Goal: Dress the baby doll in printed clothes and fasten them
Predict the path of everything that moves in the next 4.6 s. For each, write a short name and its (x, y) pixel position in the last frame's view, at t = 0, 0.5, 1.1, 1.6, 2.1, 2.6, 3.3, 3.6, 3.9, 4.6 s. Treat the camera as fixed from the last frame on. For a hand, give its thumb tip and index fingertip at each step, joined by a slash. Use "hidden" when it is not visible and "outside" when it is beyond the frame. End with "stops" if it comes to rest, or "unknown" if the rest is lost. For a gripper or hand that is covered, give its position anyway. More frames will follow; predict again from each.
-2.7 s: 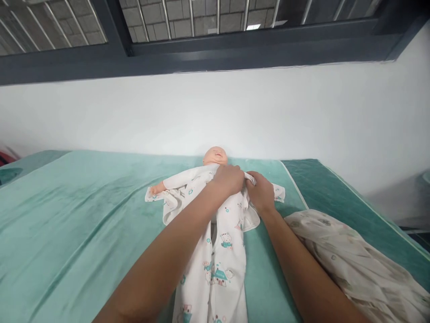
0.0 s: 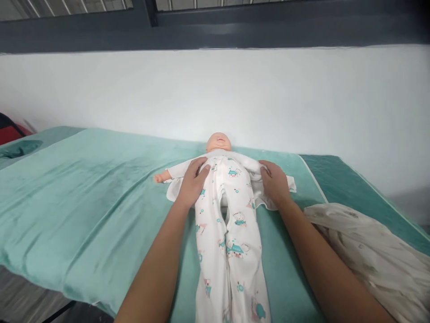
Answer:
white printed baby pants: (228, 238) (230, 243) (229, 246) (229, 244) (230, 253) (230, 258) (227, 262) (227, 264) (230, 270) (226, 256)
left hand: (208, 166)/(209, 160) (220, 177)/(211, 163) (211, 174)/(207, 174) (200, 181)/(198, 181) (200, 196)/(199, 202) (197, 223)/(193, 233) (199, 229)/(195, 229) (199, 230)/(196, 224) (201, 263)/(197, 275) (220, 284)/(210, 245)
right hand: (262, 169)/(257, 163) (229, 166)/(228, 160) (243, 164)/(246, 178) (249, 186)/(256, 197) (239, 214)/(244, 209) (252, 216)/(261, 222) (243, 237)/(253, 234) (246, 258)/(253, 247) (243, 257)/(252, 240) (234, 304)/(239, 267)

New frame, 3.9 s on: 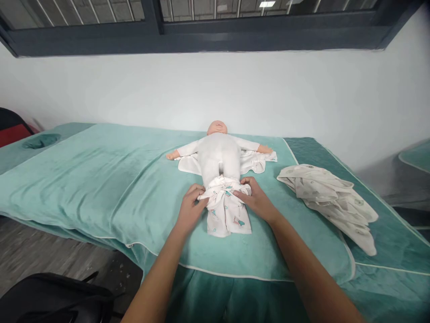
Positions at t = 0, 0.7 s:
white printed baby pants: (226, 206) (223, 197)
left hand: (207, 196)/(205, 203) (220, 212)/(212, 183)
right hand: (235, 192)/(241, 185) (229, 210)/(232, 197)

